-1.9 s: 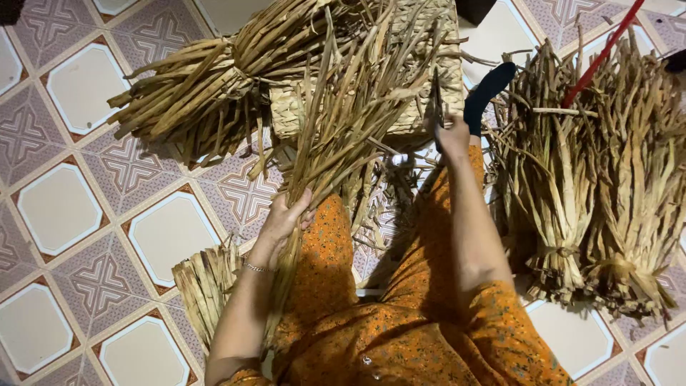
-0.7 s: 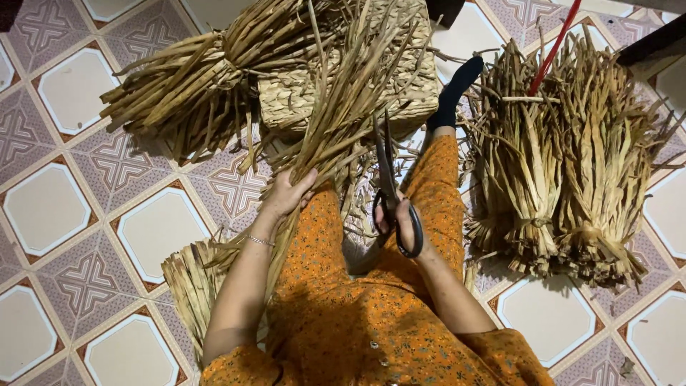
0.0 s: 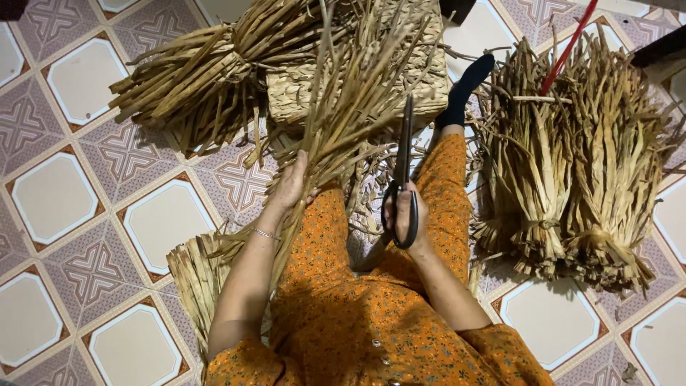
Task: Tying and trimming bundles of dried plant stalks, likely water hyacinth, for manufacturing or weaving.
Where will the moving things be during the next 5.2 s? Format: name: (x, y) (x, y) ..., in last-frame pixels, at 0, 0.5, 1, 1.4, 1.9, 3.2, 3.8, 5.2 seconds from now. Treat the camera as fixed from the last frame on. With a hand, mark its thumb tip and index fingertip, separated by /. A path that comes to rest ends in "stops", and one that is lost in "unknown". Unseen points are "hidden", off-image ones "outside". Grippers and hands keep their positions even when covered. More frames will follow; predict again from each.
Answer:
large black scissors: (402, 180) (393, 181) (395, 168) (398, 176) (404, 172) (411, 149) (406, 168) (400, 177)
bunch of long dried stalks: (319, 145) (322, 150) (327, 151) (325, 150) (326, 149) (335, 150) (337, 148) (342, 146)
left hand: (298, 150)/(315, 154) (303, 164)/(304, 183) (306, 167)/(304, 187) (301, 162)/(301, 186) (301, 165)/(299, 189) (314, 168)/(310, 190) (320, 168)/(316, 191) (326, 170)/(324, 190)
right hand: (405, 189)/(388, 183) (402, 190)/(388, 170) (398, 179)/(391, 165) (401, 189)/(390, 200) (413, 183)/(398, 158) (415, 164)/(403, 140) (418, 185)/(400, 155) (400, 194)/(392, 171)

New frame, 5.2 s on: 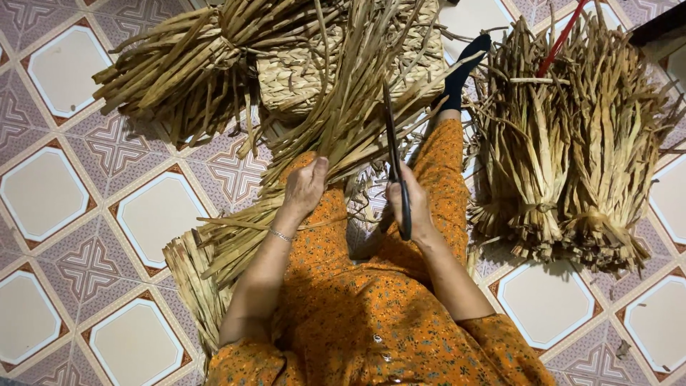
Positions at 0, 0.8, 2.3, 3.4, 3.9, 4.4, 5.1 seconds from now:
large black scissors: (397, 169) (386, 178) (406, 188) (418, 166) (427, 156) (411, 152) (412, 202)
bunch of long dried stalks: (337, 139) (336, 139) (334, 138) (318, 140) (317, 139) (316, 139) (311, 137)
left hand: (321, 164)/(319, 184) (319, 159)/(322, 182) (313, 160)/(312, 185) (325, 169)/(321, 171) (322, 166)/(318, 171) (319, 165)/(319, 169) (318, 161)/(318, 165)
right hand: (397, 187)/(388, 163) (384, 194)/(383, 163) (413, 199)/(394, 185) (421, 183)/(418, 150) (432, 167)/(413, 175) (425, 155)/(398, 180) (424, 218)/(398, 188)

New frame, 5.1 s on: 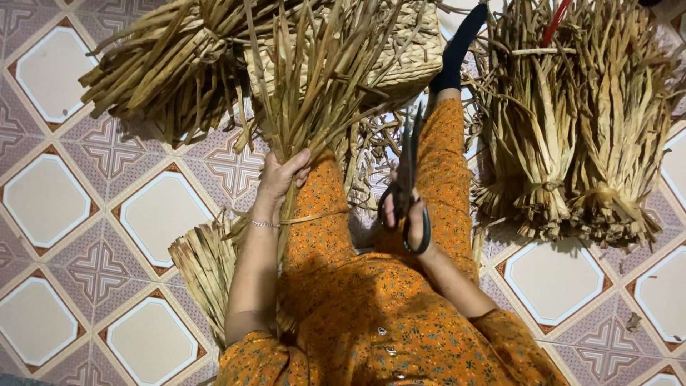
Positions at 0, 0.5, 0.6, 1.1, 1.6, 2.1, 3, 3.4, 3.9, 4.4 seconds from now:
large black scissors: (406, 188) (383, 186) (384, 187) (389, 183) (429, 141) (445, 100) (413, 145) (431, 153) (402, 180) (395, 178)
bunch of long dried stalks: (298, 127) (299, 131) (299, 130) (300, 131) (314, 133) (328, 139) (331, 163) (333, 165) (328, 171) (329, 169)
left hand: (308, 152)/(308, 155) (312, 155)/(308, 154) (313, 155)/(309, 154) (314, 155)/(310, 158) (324, 164)/(319, 169) (332, 169)/(327, 170) (338, 166)/(331, 155) (341, 168)/(331, 148) (322, 171)/(332, 145) (329, 172)/(331, 145)
right hand: (419, 204)/(392, 174) (383, 198)/(375, 183) (384, 199)/(383, 179) (390, 197)/(386, 178) (435, 156)/(414, 130) (453, 112)/(429, 97) (417, 158)/(399, 143) (438, 166)/(417, 149) (408, 189)/(391, 178) (394, 189)/(390, 171)

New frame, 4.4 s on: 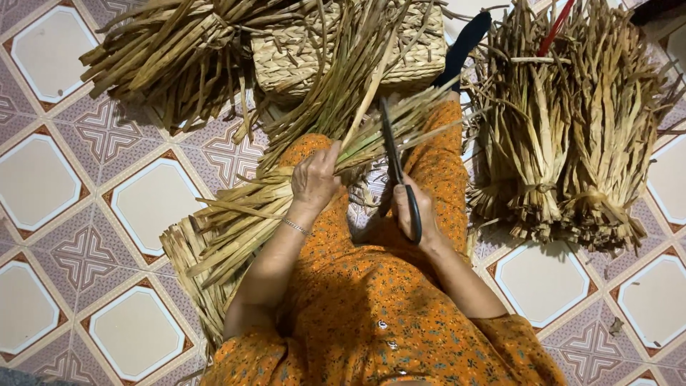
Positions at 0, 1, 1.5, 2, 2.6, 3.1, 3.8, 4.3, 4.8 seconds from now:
large black scissors: (399, 177) (455, 179) (385, 189) (375, 143) (386, 138) (359, 178) (432, 90) (432, 31) (416, 19)
bunch of long dried stalks: (332, 165) (326, 177) (297, 135) (304, 139) (263, 146) (265, 147) (230, 156) (85, 252) (190, 286)
left hand: (332, 169)/(336, 141) (335, 196)/(324, 182) (309, 155)/(304, 150) (318, 162)/(311, 147) (290, 161)/(283, 147) (289, 163)/(283, 150) (262, 172)/(255, 151) (66, 231)/(55, 231) unknown
right hand: (398, 188)/(394, 170) (464, 188)/(444, 169) (370, 187)/(369, 187) (347, 158)/(349, 152) (365, 145)/(376, 128) (369, 183)/(354, 188) (423, 108)/(441, 88) (419, 58)/(433, 34) (406, 55)/(417, 43)

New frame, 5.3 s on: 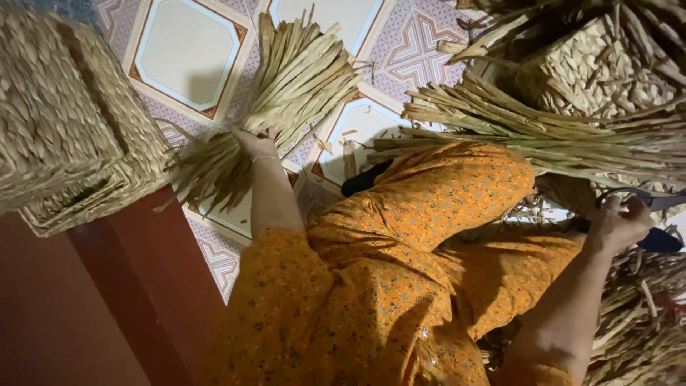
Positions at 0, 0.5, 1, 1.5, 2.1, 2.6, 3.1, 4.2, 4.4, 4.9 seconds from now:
bundle of trimmed pale stalks: (281, 105) (281, 105) (284, 87) (293, 78) (281, 77) (285, 100) (283, 98) (287, 98) (289, 95) (338, 87)
left hand: (229, 125)/(241, 121) (260, 137)/(273, 148) (315, 82)/(269, 44) (315, 67)/(274, 38) (346, 78)/(302, 19) (360, 114)/(337, 59) (339, 90)/(312, 52) (335, 88)/(313, 51) (336, 87)/(313, 54) (358, 74)/(342, 42)
right hand: (618, 196)/(639, 192) (592, 125)/(596, 116) (474, 108)/(479, 98) (471, 126)/(476, 118) (466, 122)/(471, 113) (459, 119)/(466, 109) (460, 121)/(467, 110) (454, 133)/(462, 123) (456, 135)/(461, 125) (458, 139)/(462, 128)

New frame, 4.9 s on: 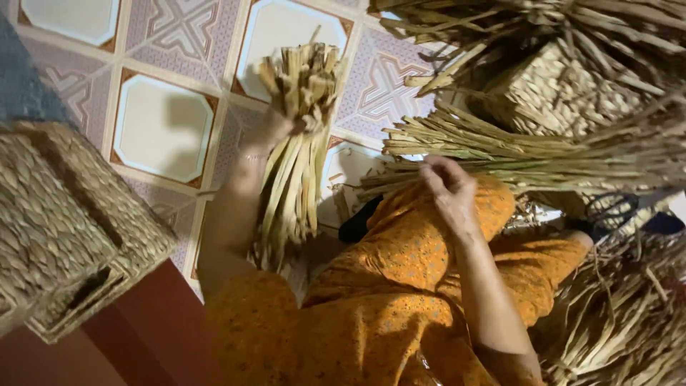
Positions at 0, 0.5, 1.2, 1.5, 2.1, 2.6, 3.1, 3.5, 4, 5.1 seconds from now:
bundle of trimmed pale stalks: (295, 145) (375, 174) (408, 165) (421, 153) (392, 140) (406, 143) (418, 153) (433, 160) (437, 157) (430, 155)
single dried stalk: hidden hidden hidden hidden (533, 135) (520, 129) (531, 121) (473, 73) (496, 78) (493, 176)
left hand: (317, 119)/(297, 89) (359, 144)/(363, 122) (433, 195)/(445, 182) (419, 179)/(433, 176) (399, 145)/(415, 153) (389, 139)/(406, 149) (396, 142)/(412, 147) (416, 151)/(437, 151) (427, 155)/(445, 149) (472, 177)/(480, 133)
right hand: (422, 171)/(425, 158) (421, 217)/(465, 173) (419, 187)/(455, 154) (485, 156)/(496, 134) (534, 129)/(540, 130) (554, 157)/(545, 155) (498, 202)/(500, 175) (494, 187)/(496, 183) (506, 208)/(502, 199) (477, 232)/(485, 221)

